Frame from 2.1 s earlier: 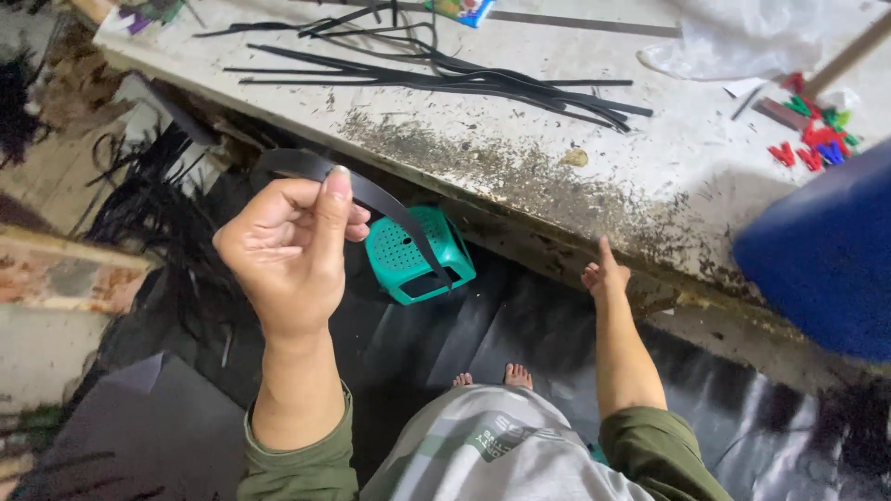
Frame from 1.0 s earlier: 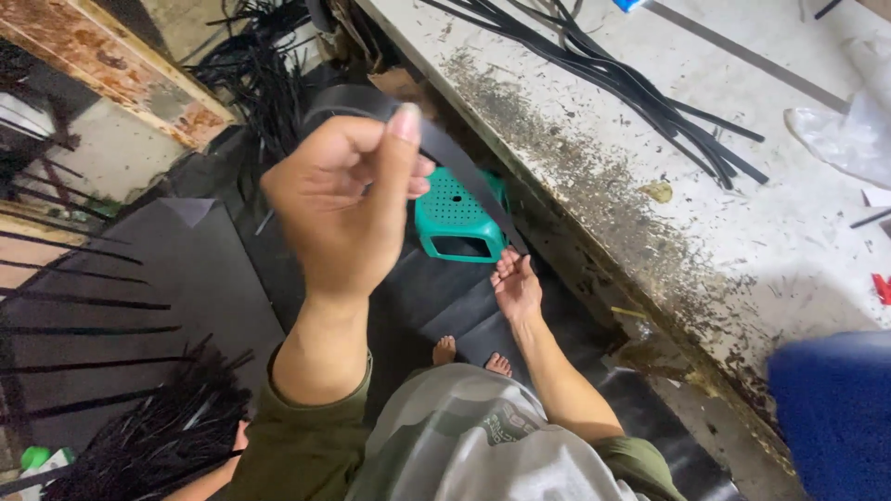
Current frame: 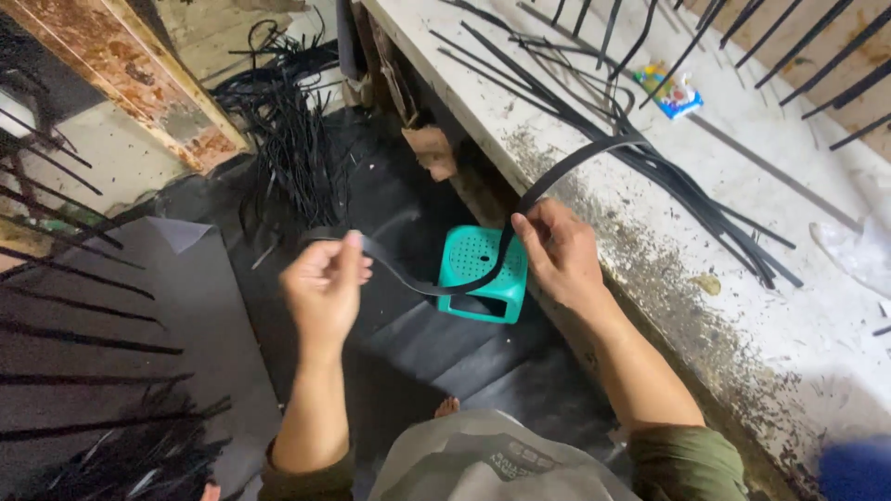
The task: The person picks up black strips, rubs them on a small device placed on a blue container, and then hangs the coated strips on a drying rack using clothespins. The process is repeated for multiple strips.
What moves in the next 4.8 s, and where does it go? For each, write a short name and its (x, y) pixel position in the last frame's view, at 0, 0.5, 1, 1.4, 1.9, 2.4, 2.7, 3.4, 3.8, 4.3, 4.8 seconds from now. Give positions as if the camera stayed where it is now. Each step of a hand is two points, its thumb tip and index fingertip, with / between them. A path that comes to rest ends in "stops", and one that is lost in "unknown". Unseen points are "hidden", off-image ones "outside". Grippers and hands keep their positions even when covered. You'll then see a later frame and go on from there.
wide black strip: (452, 289) (494, 188) (579, 57) outside outside outside outside outside outside outside outside
left hand: (356, 240)/(361, 253) (394, 124)/(396, 142) (442, 16)/(445, 39) outside outside outside outside outside outside unknown
right hand: (517, 218)/(524, 228) (559, 110)/(570, 123) outside outside outside outside outside unknown

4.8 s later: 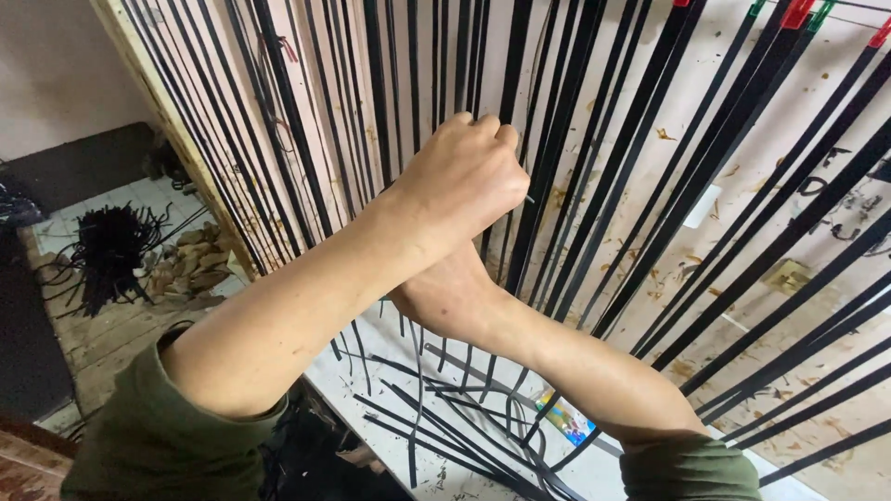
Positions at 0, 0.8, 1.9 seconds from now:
wide black strip: (418, 348) (444, 379) (784, 416)
left hand: (488, 157)/(484, 181) (562, 192)/(535, 214) outside
right hand: (386, 256)/(402, 274) (437, 302)/(450, 322) unknown

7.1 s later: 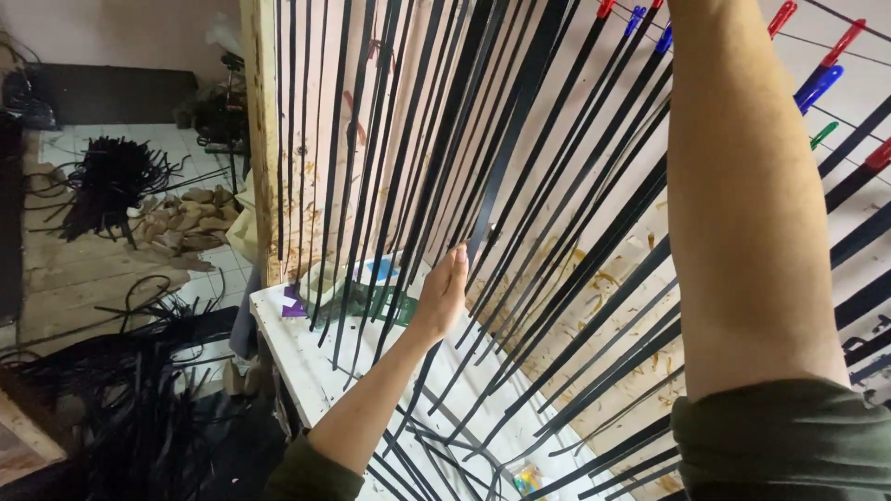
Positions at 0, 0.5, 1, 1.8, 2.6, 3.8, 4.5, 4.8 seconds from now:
wide black strip: (480, 230) (471, 219) (463, 207) hidden hidden hidden hidden hidden
left hand: (458, 256)/(470, 249) (454, 250)/(461, 239) (451, 230)/(449, 201) (848, 422)/(884, 369) outside outside outside outside

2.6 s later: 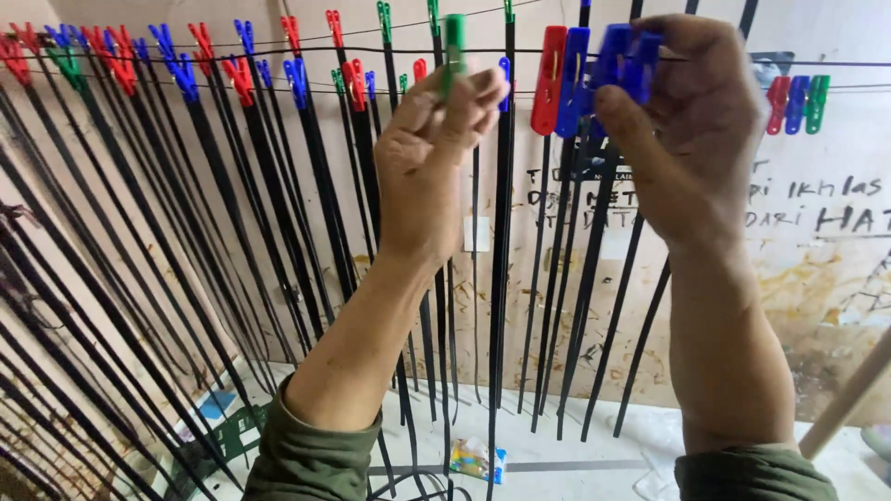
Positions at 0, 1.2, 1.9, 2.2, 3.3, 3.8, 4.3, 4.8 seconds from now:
large green clothespin: (454, 53) (396, 76) (377, 70) (329, 76) hidden hidden hidden hidden
large red clothespin: (548, 79) (473, 83) (472, 83) (472, 83) hidden hidden hidden hidden
pair of large blue clothespins: (588, 78) (596, 87) (597, 86) (556, 83) hidden hidden hidden hidden
pair of large blue clothespins: (633, 67) (764, 83) (771, 98) (771, 98) hidden hidden hidden hidden
left hand: (467, 102)/(474, 80) (458, 105)/(455, 70) (381, 80)/(386, 68) (354, 101)/(366, 78) (450, 403)/(459, 393) outside outside outside
right hand: (598, 91)/(641, 43) (757, 98)/(886, 31) (627, 106)/(612, 77) (569, 105)/(568, 86) (517, 379)/(524, 356) (538, 500)/outside outside outside

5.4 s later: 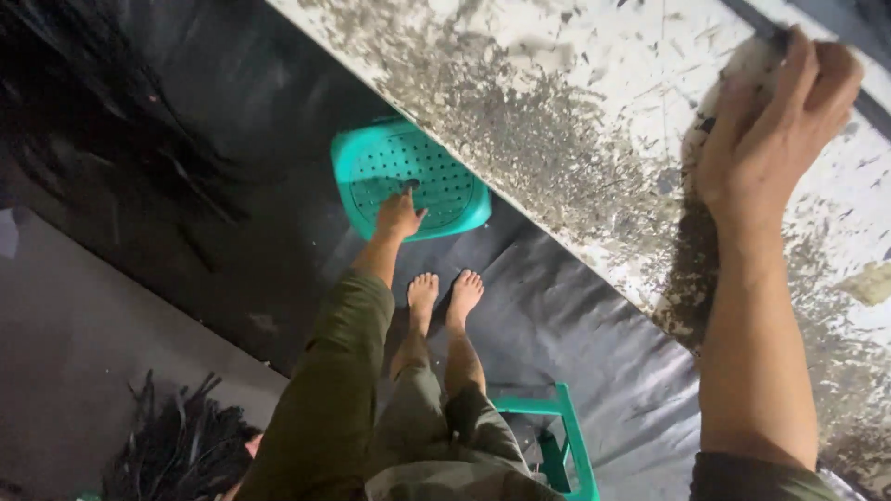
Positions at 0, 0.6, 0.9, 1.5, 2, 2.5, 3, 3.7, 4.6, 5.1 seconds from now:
narrow black strip: (759, 21) (722, 18) (749, 52) (679, 66) outside outside outside hidden hidden hidden
small teal perforated stool: (409, 181) (441, 232) (463, 251) (491, 233) stops
left hand: (427, 208)/(410, 185) (465, 248)/(451, 237) (472, 275)/(465, 259) (747, 431)/(818, 421) outside outside outside unknown
right hand: (749, 70)/(794, 34) (748, 83)/(778, 49) (769, 85)/(788, 64) (815, 325)/(822, 325) outside outside outside outside outside unknown

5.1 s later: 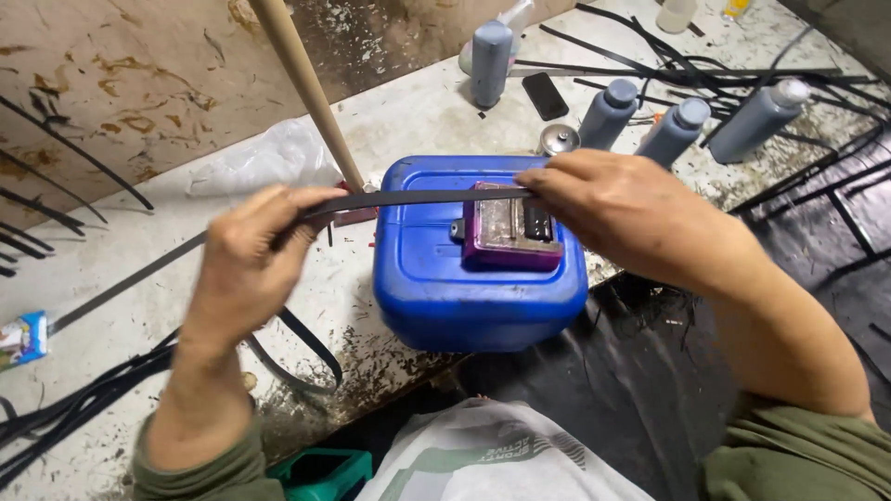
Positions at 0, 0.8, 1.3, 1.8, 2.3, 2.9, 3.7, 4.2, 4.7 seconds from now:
narrow black strip: (334, 205) (388, 324) (384, 321) (382, 312) (520, 183) (497, 203) (533, 210) stops
left hand: (319, 224)/(347, 192) (530, 150)/(546, 143) (517, 161)/(538, 157) (512, 174)/(518, 174) (517, 182)/(490, 181) (469, 202)/(469, 199) (504, 207)/(508, 207) (522, 209)/(525, 212) (517, 211)/(518, 213)
right hand: (540, 206)/(514, 172) (543, 195)/(537, 185) (539, 197)/(532, 190) (539, 204)/(531, 194) (541, 206)/(534, 188) (533, 207)/(534, 210) (585, 218)/(583, 221) (561, 210)/(560, 211) (574, 211)/(577, 215)

